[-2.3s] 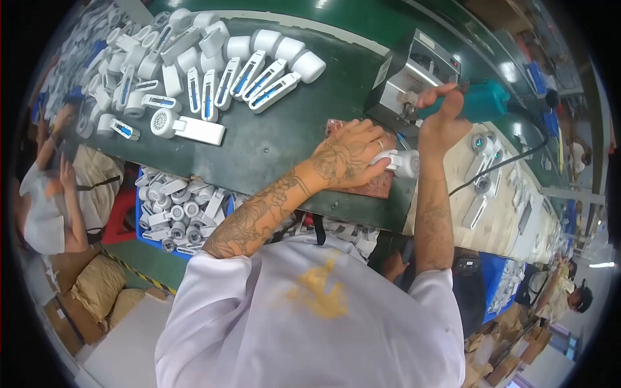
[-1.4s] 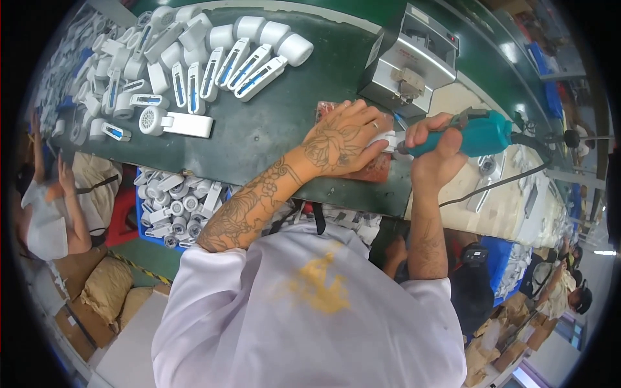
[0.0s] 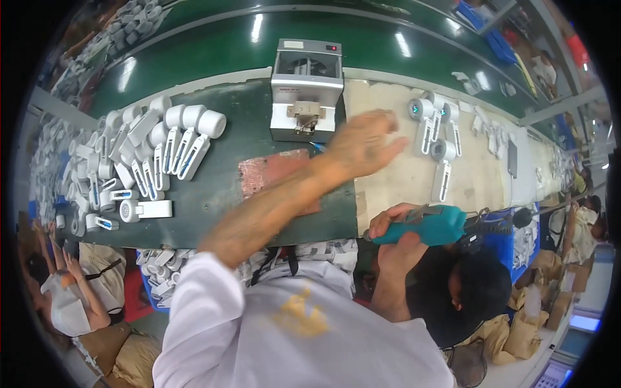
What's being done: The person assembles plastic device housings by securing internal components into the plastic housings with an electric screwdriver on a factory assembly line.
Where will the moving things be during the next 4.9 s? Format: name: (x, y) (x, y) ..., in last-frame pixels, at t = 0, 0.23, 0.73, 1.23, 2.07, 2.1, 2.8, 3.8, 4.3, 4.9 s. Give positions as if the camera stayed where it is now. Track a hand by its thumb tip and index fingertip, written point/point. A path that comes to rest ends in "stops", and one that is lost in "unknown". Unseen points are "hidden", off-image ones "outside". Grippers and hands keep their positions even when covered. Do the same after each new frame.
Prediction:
teal electric screwdriver: (427, 227) (436, 237) (435, 214) (341, 82) (344, 114) (345, 115) (344, 103) (348, 135) (336, 137) (348, 206)
white handheld fan: (424, 122) (412, 111) (359, 156) (311, 174) (311, 171) (311, 172) (313, 170) (307, 171) (295, 173) (285, 193)
left hand: (404, 144)/(393, 128) (429, 136)/(414, 122) (353, 170)/(346, 160) (305, 186)/(303, 163) (305, 184)/(300, 157) (305, 184)/(300, 157) (306, 182)/(300, 158) (296, 176)/(298, 157) (292, 177)/(296, 159) (294, 201)/(290, 184)
right hand: (413, 239)/(390, 209) (425, 248)/(404, 216) (433, 225)/(407, 194) (320, 78)/(312, 76) (321, 113)/(312, 111) (321, 113)/(313, 112) (321, 94)/(313, 98) (329, 139)/(319, 128) (314, 148)/(312, 142) (326, 231)/(333, 206)

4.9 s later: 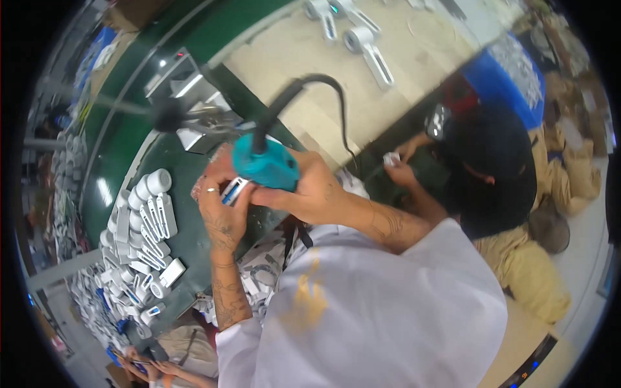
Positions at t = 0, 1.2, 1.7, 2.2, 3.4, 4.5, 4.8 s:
teal electric screwdriver: (265, 164) (237, 220) (231, 220) (250, 205) (302, 173) (216, 124) (216, 120)
white handheld fan: (238, 187) (132, 315) hidden hidden hidden hidden hidden
white handheld fan: (323, 17) (323, 17) (323, 17) (323, 17) (318, 13) (234, 173) (236, 173)
left hand: (250, 188)/(234, 177) (127, 315)/(124, 314) (116, 309)/(113, 314) (118, 296)/(115, 304) (327, 24)/(311, 24) (252, 174)/(239, 163) (256, 176)/(239, 162)
right hand: (256, 201)/(255, 173) (246, 255)/(255, 225) (239, 254)/(238, 225) (245, 243)/(233, 204) (301, 203)/(297, 166) (208, 133)/(205, 124) (206, 129)/(205, 120)

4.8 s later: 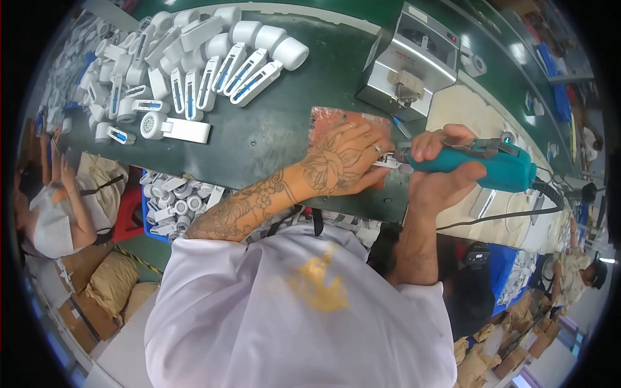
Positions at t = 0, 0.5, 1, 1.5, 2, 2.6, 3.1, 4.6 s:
teal electric screwdriver: (477, 165) (477, 167) (478, 168) (480, 162) (472, 78) (472, 107) (464, 107) (468, 136)
white handheld fan: (390, 161) (388, 163) (386, 163) (388, 159) (390, 145) (392, 143) (388, 142) (387, 141)
left hand: (382, 172)/(387, 148) (381, 171)/(382, 151) (379, 172)/(376, 158) (381, 166)/(384, 149) (382, 155)/(387, 131) (383, 150)/(386, 125) stops
right hand: (489, 180)/(447, 124) (479, 180)/(442, 127) (479, 179)/(441, 125) (488, 174)/(446, 119) (456, 66)/(435, 58) (458, 96)/(435, 84) (454, 100)/(428, 97) (456, 129)/(432, 121)

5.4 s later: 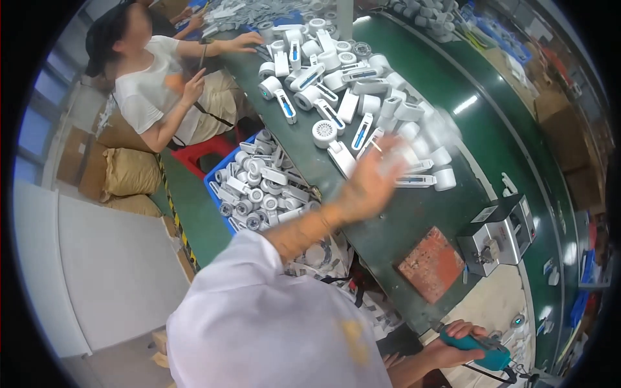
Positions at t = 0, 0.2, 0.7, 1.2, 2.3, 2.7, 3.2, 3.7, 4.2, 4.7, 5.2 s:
teal electric screwdriver: (477, 347) (474, 354) (472, 358) (469, 382) (468, 382) (489, 350) (502, 310) (503, 310) (518, 300) (527, 268) (516, 284)
white handheld fan: (419, 145) (327, 51) hidden hidden hidden hidden hidden hidden hidden hidden hidden
white handheld fan: (483, 350) (483, 350) (483, 350) (483, 350) (490, 328) (454, 287) (447, 286) (448, 286) (453, 285) stops
white handheld fan: hidden hidden (511, 186) (568, 199) hidden hidden hidden hidden hidden hidden hidden
left hand: (400, 166)/(398, 144) (336, 71)/(323, 56) (502, 185)/(507, 174) (563, 212)/(557, 200) (480, 330)/(487, 322) (441, 287)/(452, 276) (439, 290)/(448, 276) (439, 292)/(449, 278) (448, 282)/(456, 271) (451, 278)/(450, 268) (451, 276)/(455, 267)
right hand: (483, 357)/(477, 327) (477, 358)/(473, 331) (470, 361)/(467, 337) (463, 384)/(466, 360) (465, 384)/(465, 362) (489, 357)/(485, 322) (503, 315)/(497, 278) (502, 310)/(497, 278) (522, 298)/(514, 269) (526, 258)/(516, 250) (515, 276)/(505, 262)

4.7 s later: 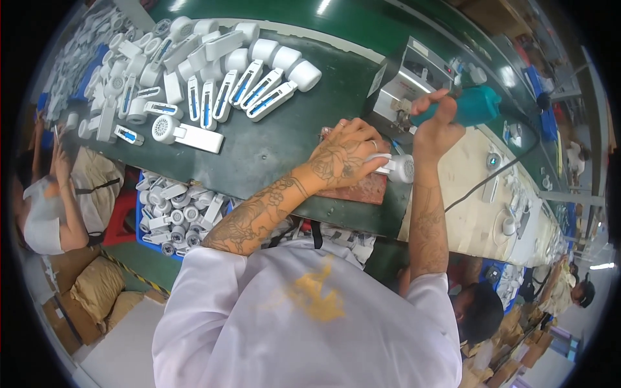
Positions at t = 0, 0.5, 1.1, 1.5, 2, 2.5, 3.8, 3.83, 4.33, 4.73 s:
teal electric screwdriver: (461, 108) (459, 131) (453, 132) (465, 107) (470, 146) (455, 158) (450, 220) (451, 220) (444, 212) (427, 208)
white handheld fan: (387, 166) (387, 164) (388, 165) (388, 165) (390, 166) (385, 164) (121, 75) (121, 68) (131, 46) hidden
left hand: (382, 164)/(375, 154) (380, 162)/(379, 150) (381, 160)/(382, 151) (379, 158)/(380, 151) (379, 166)/(382, 150) (380, 168)/(382, 151) (129, 82)/(126, 76) (127, 75)/(126, 70) (142, 52)/(122, 48) (452, 152)/(454, 140)
right hand: (451, 97)/(434, 94) (450, 123)/(429, 114) (438, 124)/(422, 125) (454, 95)/(438, 91) (464, 136)/(438, 123) (442, 154)/(425, 146) (457, 233)/(432, 201) (453, 231)/(428, 201) (426, 207)/(425, 195) (410, 217)/(420, 195)

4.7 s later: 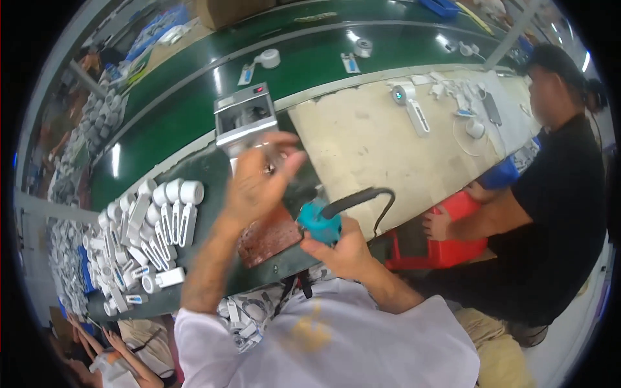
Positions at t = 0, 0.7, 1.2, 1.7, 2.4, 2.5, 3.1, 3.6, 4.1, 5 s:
teal electric screwdriver: (319, 222) (366, 225) (356, 189) (281, 189) (280, 188) (282, 188) (257, 125) (262, 145) (275, 156) (255, 133)
white handheld fan: (410, 105) (389, 109) (285, 212) (282, 222) (278, 223) (281, 222) (277, 208) stops
left hand: (298, 158)/(295, 144) (387, 117)/(374, 107) (282, 224)/(273, 213) (284, 229)/(273, 216) (283, 231)/(270, 224) (285, 230)/(274, 219) (275, 212)/(267, 195) (276, 217)/(267, 196) (281, 216)/(273, 197) (272, 214)/(268, 197)
right hand: (302, 245)/(304, 217) (352, 244)/(358, 215) (338, 195)/(323, 181) (272, 203)/(262, 178) (266, 204)/(261, 177) (268, 204)/(260, 178) (235, 136)/(240, 124) (241, 153)/(247, 150) (257, 168)/(261, 165) (235, 142)/(241, 136)

